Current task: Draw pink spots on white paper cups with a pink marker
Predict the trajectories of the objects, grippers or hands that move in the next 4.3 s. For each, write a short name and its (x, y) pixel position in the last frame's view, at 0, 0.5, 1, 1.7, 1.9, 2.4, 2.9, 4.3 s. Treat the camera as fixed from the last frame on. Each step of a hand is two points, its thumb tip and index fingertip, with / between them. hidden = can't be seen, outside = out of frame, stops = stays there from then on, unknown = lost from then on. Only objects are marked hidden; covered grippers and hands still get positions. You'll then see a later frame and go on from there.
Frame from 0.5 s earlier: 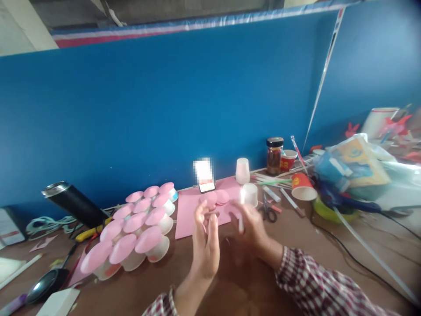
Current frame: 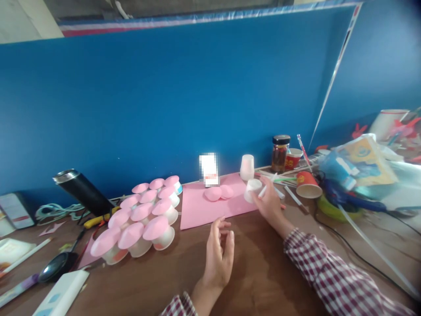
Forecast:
white marker with pink end: (264, 190) (246, 204) (281, 188) (242, 209) (239, 212) (244, 199) (255, 179) (243, 199)
white paper cup: (253, 190) (228, 210) (261, 183) (224, 216) (218, 216) (211, 213) (213, 214) (216, 218)
short stack of white paper cups: (251, 195) (224, 217) (244, 225) (236, 242) (234, 239) (236, 219) (250, 195) (253, 192)
left hand: (231, 233)/(225, 218) (224, 222)/(228, 223) (236, 229)/(235, 227) (231, 229)/(216, 211) (227, 226)/(215, 214) (218, 220)/(211, 214) (218, 220)/(212, 213) (209, 221)/(212, 211)
right hand: (252, 190)/(259, 177) (234, 207)/(239, 193) (263, 183)/(277, 173) (229, 222)/(232, 202) (225, 229)/(226, 204) (235, 227)/(233, 210) (252, 195)/(249, 186) (232, 204)/(230, 191)

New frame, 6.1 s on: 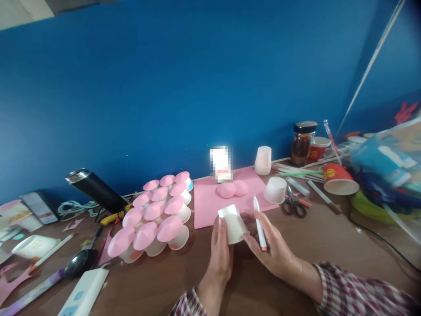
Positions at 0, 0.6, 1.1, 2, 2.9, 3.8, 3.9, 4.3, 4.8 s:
white marker with pink end: (259, 224) (262, 225) (259, 231) (275, 222) (270, 234) (272, 234) (272, 234) (272, 240) (269, 240)
white paper cup: (232, 224) (230, 221) (228, 221) (224, 219) (226, 222) (230, 223) (230, 223) (231, 227) (232, 228)
right hand: (247, 234)/(245, 216) (247, 238)/(248, 216) (251, 235)/(245, 221) (267, 217)/(258, 217) (258, 230)/(256, 232) (259, 229)/(257, 228) (259, 229)/(256, 228) (256, 236)/(253, 233) (254, 238)/(251, 235)

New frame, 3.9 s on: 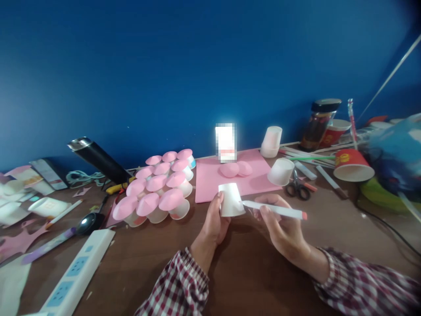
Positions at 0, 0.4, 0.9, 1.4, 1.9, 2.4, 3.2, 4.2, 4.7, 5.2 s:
white marker with pink end: (274, 210) (273, 215) (270, 216) (270, 216) (268, 216) (268, 219) (269, 215) (271, 208) stops
right hand: (261, 205)/(258, 204) (258, 211)/(255, 209) (255, 213)/(252, 210) (255, 213)/(252, 210) (254, 213)/(252, 212) (254, 215)/(252, 220) (256, 212)/(253, 210) (258, 207)/(255, 206) (258, 206)/(255, 207) (258, 204)/(256, 213)

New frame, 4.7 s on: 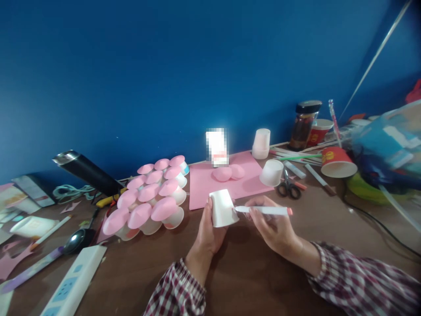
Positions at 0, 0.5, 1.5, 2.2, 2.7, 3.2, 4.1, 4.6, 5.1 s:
white marker with pink end: (262, 210) (262, 210) (261, 221) (260, 218) (261, 209) (261, 208) (259, 227) (258, 227) (259, 221)
right hand: (249, 209)/(247, 210) (250, 208)/(248, 217) (248, 221)/(248, 226) (246, 217)/(247, 223) (250, 208)/(251, 215) (249, 207)/(252, 215) (247, 224)/(239, 220) (246, 223)/(238, 221) (247, 218)/(240, 218)

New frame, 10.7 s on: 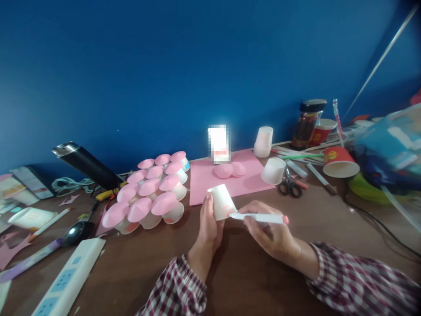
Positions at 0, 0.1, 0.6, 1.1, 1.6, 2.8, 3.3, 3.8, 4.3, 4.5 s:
white marker with pink end: (259, 218) (264, 212) (262, 211) (262, 212) (262, 211) (261, 212) (261, 212) (261, 212) (261, 209) (260, 212)

